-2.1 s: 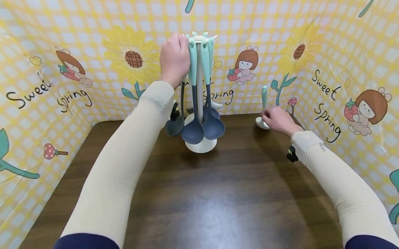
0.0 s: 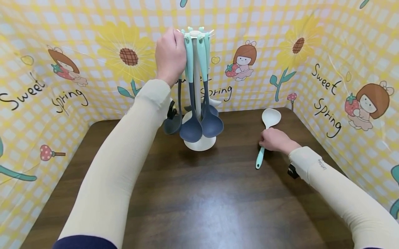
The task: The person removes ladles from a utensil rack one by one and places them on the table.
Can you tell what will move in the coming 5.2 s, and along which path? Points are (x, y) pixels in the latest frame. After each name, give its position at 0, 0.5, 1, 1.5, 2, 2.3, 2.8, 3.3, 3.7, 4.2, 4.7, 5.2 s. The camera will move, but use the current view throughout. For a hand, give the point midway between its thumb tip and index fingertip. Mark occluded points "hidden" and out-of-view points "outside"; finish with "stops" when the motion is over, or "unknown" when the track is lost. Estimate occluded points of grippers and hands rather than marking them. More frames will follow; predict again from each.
white ladle with mint handle: (264, 138) (277, 137) (285, 137) (290, 136) stops
dark blue ladle with mint handle: (208, 79) (208, 79) (208, 79) (208, 79) (208, 79) (208, 79) (208, 79) (208, 79) (208, 79) (208, 79) (209, 82) (220, 77)
right hand: (255, 143) (271, 141) (277, 141) (282, 138) (282, 136) (281, 129) (242, 121) (207, 113) (205, 106) (202, 96) (197, 99) (205, 93)

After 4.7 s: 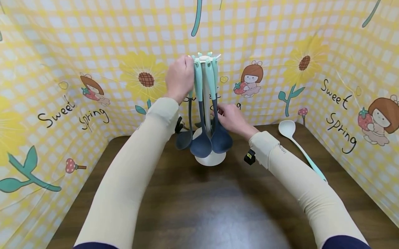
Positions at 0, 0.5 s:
dark blue ladle with mint handle: (216, 99) (227, 94)
right hand: (207, 114) (214, 108)

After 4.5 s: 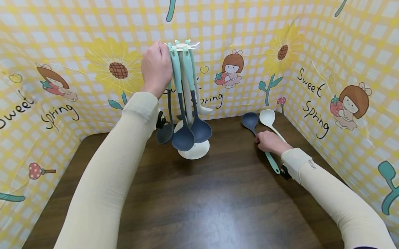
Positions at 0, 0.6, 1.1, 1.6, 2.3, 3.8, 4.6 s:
dark blue ladle with mint handle: (260, 142) (261, 142) (264, 131) stops
dark blue ladle with mint handle: (193, 97) (193, 97) (193, 97) (193, 97) (198, 97) (234, 134) (240, 143)
right hand: (251, 142) (248, 139) (214, 132) (190, 113) (191, 111) (225, 136) (230, 138)

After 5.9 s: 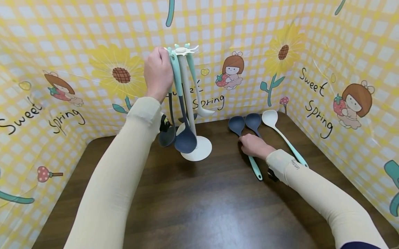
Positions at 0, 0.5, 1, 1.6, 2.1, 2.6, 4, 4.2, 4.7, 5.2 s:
white ladle with mint handle: (196, 87) (196, 87) (196, 87) (196, 87) (196, 88) (200, 78) (216, 131) (219, 137) (222, 145) (222, 151)
right hand: (234, 144) (232, 142) (217, 127) (194, 101) (191, 99) (194, 94) (211, 134) (213, 137) (215, 140) (215, 144)

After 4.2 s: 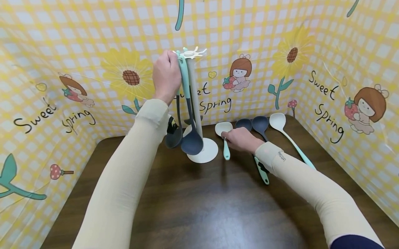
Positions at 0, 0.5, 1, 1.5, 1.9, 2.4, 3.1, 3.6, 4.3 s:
white ladle with mint handle: (225, 140) (228, 148) (229, 154) (230, 153) (232, 153) (229, 155) stops
right hand: (219, 139) (221, 142) (221, 146) (221, 152) (223, 152) (211, 108) (193, 60) stops

